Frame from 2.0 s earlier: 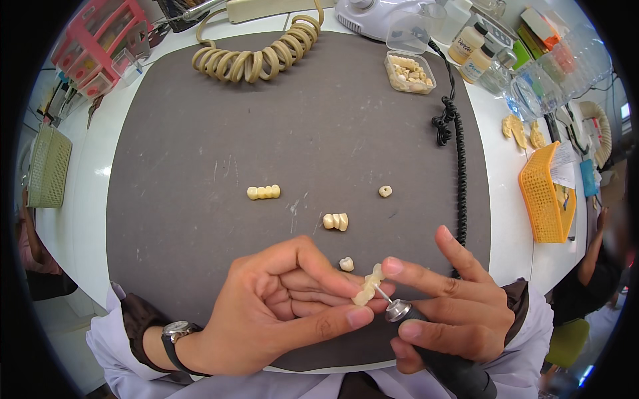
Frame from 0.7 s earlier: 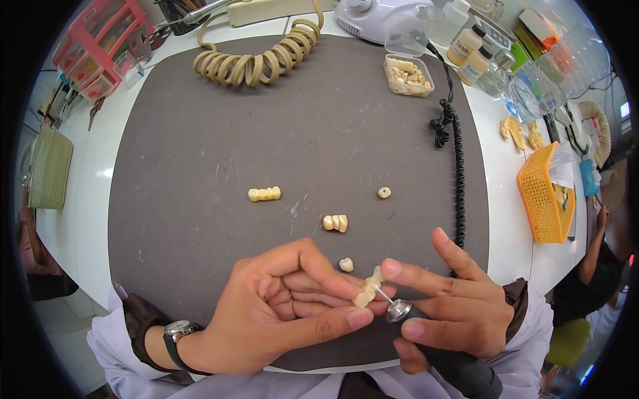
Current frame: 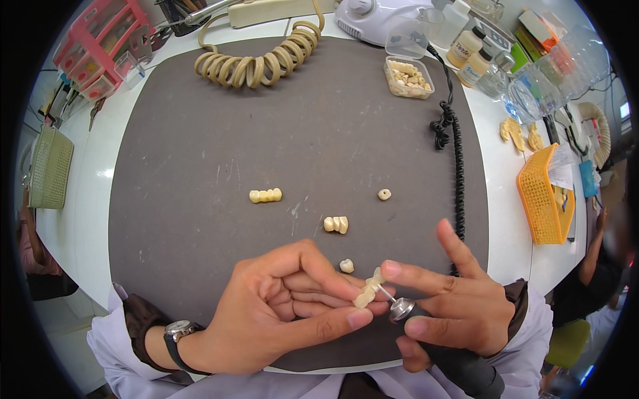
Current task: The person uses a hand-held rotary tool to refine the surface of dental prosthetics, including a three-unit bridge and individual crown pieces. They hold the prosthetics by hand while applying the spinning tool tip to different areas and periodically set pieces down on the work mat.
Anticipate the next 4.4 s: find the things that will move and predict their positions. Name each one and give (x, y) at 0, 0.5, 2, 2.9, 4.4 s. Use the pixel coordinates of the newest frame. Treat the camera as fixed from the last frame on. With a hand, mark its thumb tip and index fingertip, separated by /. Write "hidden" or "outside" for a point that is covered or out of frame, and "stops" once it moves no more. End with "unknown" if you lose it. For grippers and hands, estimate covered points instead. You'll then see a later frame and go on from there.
black hand-held rotary tool: (450, 356) (451, 356) (452, 356) (455, 360) (455, 372)
long ivory dental bridge: (369, 288) (367, 289) (364, 291) (368, 302) (367, 295)
left hand: (353, 320)/(343, 293) (349, 315)/(343, 294) (348, 317)/(335, 292) (350, 330)/(343, 304) (356, 327)/(340, 308)
right hand: (397, 345)/(403, 328) (397, 338)/(404, 328) (396, 337)/(410, 327) (404, 346)/(416, 337) (406, 361)/(435, 347)

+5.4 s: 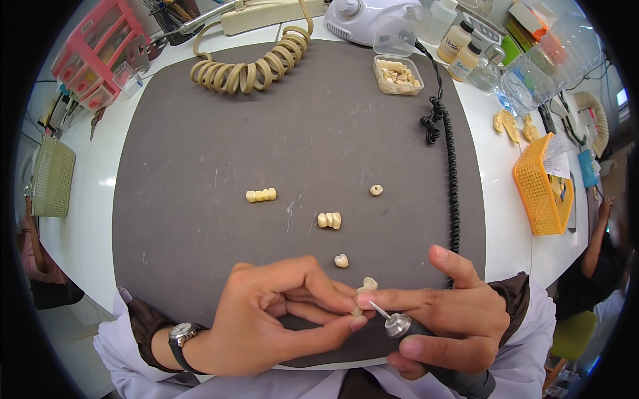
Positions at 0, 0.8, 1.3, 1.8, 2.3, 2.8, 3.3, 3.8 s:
black hand-held rotary tool: (445, 363) (473, 335) (496, 302) (500, 299) (514, 296) (479, 340) (492, 326) (484, 321)
long ivory dental bridge: (363, 296) (365, 293) (358, 320) (327, 280) stops
single dental crown with hole: (376, 190) (376, 190) (376, 190) (376, 190) (379, 233) (381, 282) (390, 281) (385, 274)
left hand: (350, 323)/(346, 308) (351, 320)/(349, 302) (347, 340)/(345, 323) (351, 240)/(360, 210) (374, 199)/(370, 189) (364, 283)/(366, 263) (373, 284)/(375, 265) (372, 283)/(378, 258)
right hand: (390, 356)/(411, 342) (430, 334)/(442, 324) (462, 306)/(498, 258) (456, 290)/(495, 246) (471, 282)/(511, 240) (423, 340)/(445, 333) (434, 331)/(485, 309) (429, 327)/(466, 296)

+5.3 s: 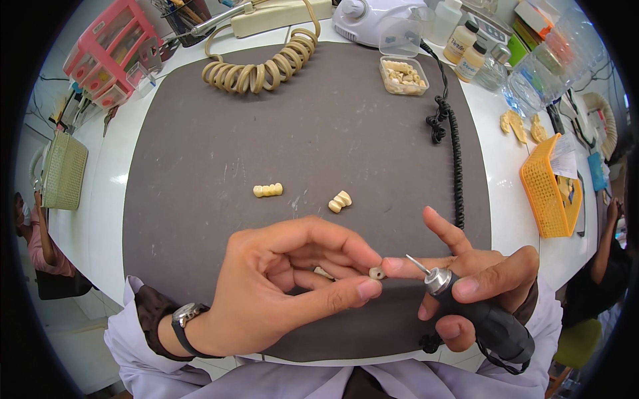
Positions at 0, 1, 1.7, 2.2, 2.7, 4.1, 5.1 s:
black hand-held rotary tool: (482, 316) (463, 335) (464, 337) (467, 337) (469, 336) (467, 340) (467, 348)
left hand: (366, 292)/(366, 257) (368, 296)/(351, 275) (365, 299)/(353, 281) (365, 299)/(353, 283) (365, 300)/(353, 285) (368, 298)/(351, 279) (367, 297)/(358, 264)
right hand: (422, 339)/(458, 292) (402, 338)/(408, 323) (403, 340)/(397, 326) (402, 343)/(396, 327) (406, 338)/(403, 323) (407, 341)/(397, 328) (416, 348)/(420, 334)

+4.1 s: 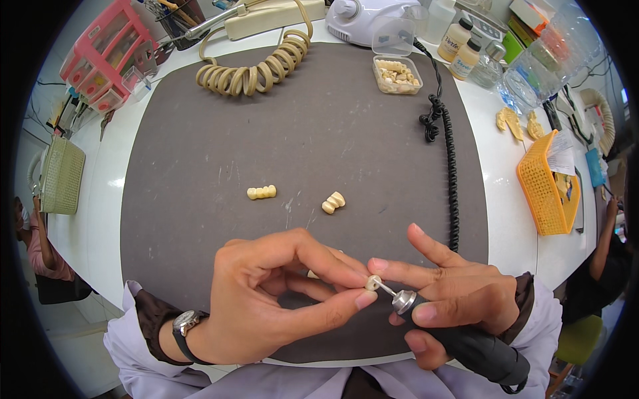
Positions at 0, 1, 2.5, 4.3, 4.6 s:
black hand-held rotary tool: (463, 340) (463, 348) (478, 339) (472, 345) (472, 346)
single dental crown with hole: (373, 283) (371, 280) (379, 300) stops
left hand: (363, 299)/(345, 280) (361, 298)/(352, 265) (358, 314)/(371, 282) (358, 317)/(371, 283) unknown
right hand: (403, 342)/(391, 329) (412, 348)/(415, 335) (428, 340)/(418, 335) (429, 349)/(422, 343) (420, 348)/(415, 345)

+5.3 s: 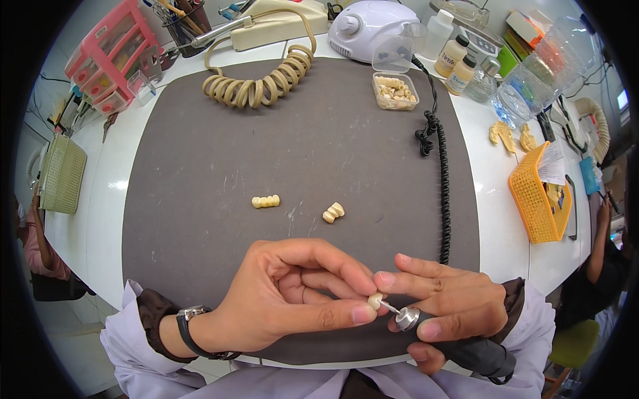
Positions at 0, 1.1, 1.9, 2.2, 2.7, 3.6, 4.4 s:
black hand-held rotary tool: (458, 347) (458, 341) (468, 332) (466, 334) (450, 344) outside outside
single dental crown with hole: (375, 301) (373, 294) (374, 296) (370, 287) (365, 274) (331, 357) (334, 349)
left hand: (357, 315)/(359, 284) (358, 306)/(339, 267) (353, 309)/(340, 262) (360, 301)/(354, 263) (352, 288)/(351, 266) (322, 361)/(323, 351) (331, 355)/(317, 350)
right hand: (399, 350)/(404, 324) (404, 343)/(407, 330) (411, 344)/(423, 316) (413, 338)/(423, 324) (398, 329)/(401, 321) outside/(391, 391) (355, 393)/(374, 385)

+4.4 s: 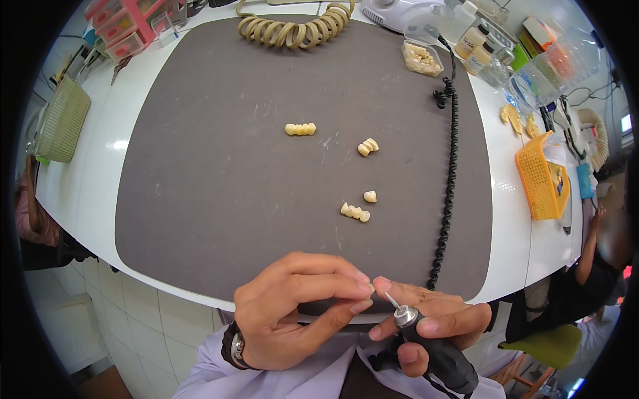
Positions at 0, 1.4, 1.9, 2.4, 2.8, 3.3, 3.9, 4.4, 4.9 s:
black hand-held rotary tool: (436, 351) (423, 361) (431, 352) (449, 345) (448, 342) (438, 346) (431, 348) (428, 350) (424, 355)
single dental crown with hole: (368, 289) (377, 300) (388, 294) hidden hidden hidden hidden (366, 301) (368, 307)
left hand: (362, 300)/(353, 289) (369, 309)/(357, 301) (377, 307)/(373, 295) (372, 295)/(374, 286) (371, 296)/(375, 282) (369, 291)/(375, 284) (359, 296)/(358, 282) (358, 307)/(357, 280) (369, 319)/(355, 291)
right hand: (387, 346)/(422, 323) (374, 349)/(405, 331) (437, 343)/(440, 291) (453, 332)/(434, 292) (427, 332)/(442, 291) (424, 337)/(445, 293) (393, 347)/(429, 316) (389, 350)/(422, 328) (386, 351)/(406, 337)

